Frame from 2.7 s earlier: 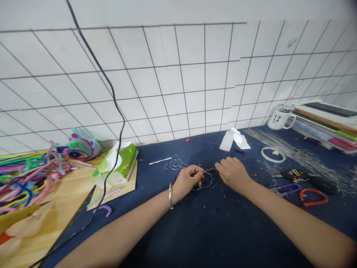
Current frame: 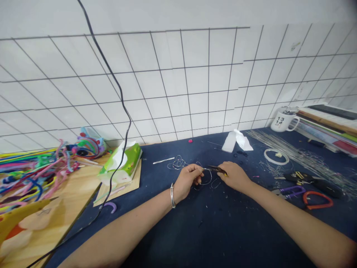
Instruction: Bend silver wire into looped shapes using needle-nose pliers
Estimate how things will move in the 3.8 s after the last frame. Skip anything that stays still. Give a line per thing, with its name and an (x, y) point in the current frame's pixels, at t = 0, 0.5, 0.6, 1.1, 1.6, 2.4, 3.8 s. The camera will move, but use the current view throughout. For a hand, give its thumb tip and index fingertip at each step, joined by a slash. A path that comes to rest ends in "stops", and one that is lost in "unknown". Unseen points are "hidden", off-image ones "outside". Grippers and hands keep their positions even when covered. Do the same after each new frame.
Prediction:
looped silver wire: (205, 177) (206, 184) (206, 184) (207, 187) stops
left hand: (202, 169)/(203, 173) (207, 174)/(206, 177) (207, 174)/(207, 177) (209, 178)/(209, 180) (209, 180)/(209, 179) (207, 181)/(210, 177) (207, 177)/(206, 178)
right hand: (220, 174)/(221, 174) (214, 178)/(214, 177) (215, 177)/(214, 177) (216, 174)/(215, 175) (216, 179)/(214, 179) (215, 180)/(214, 180) (216, 179)/(214, 177)

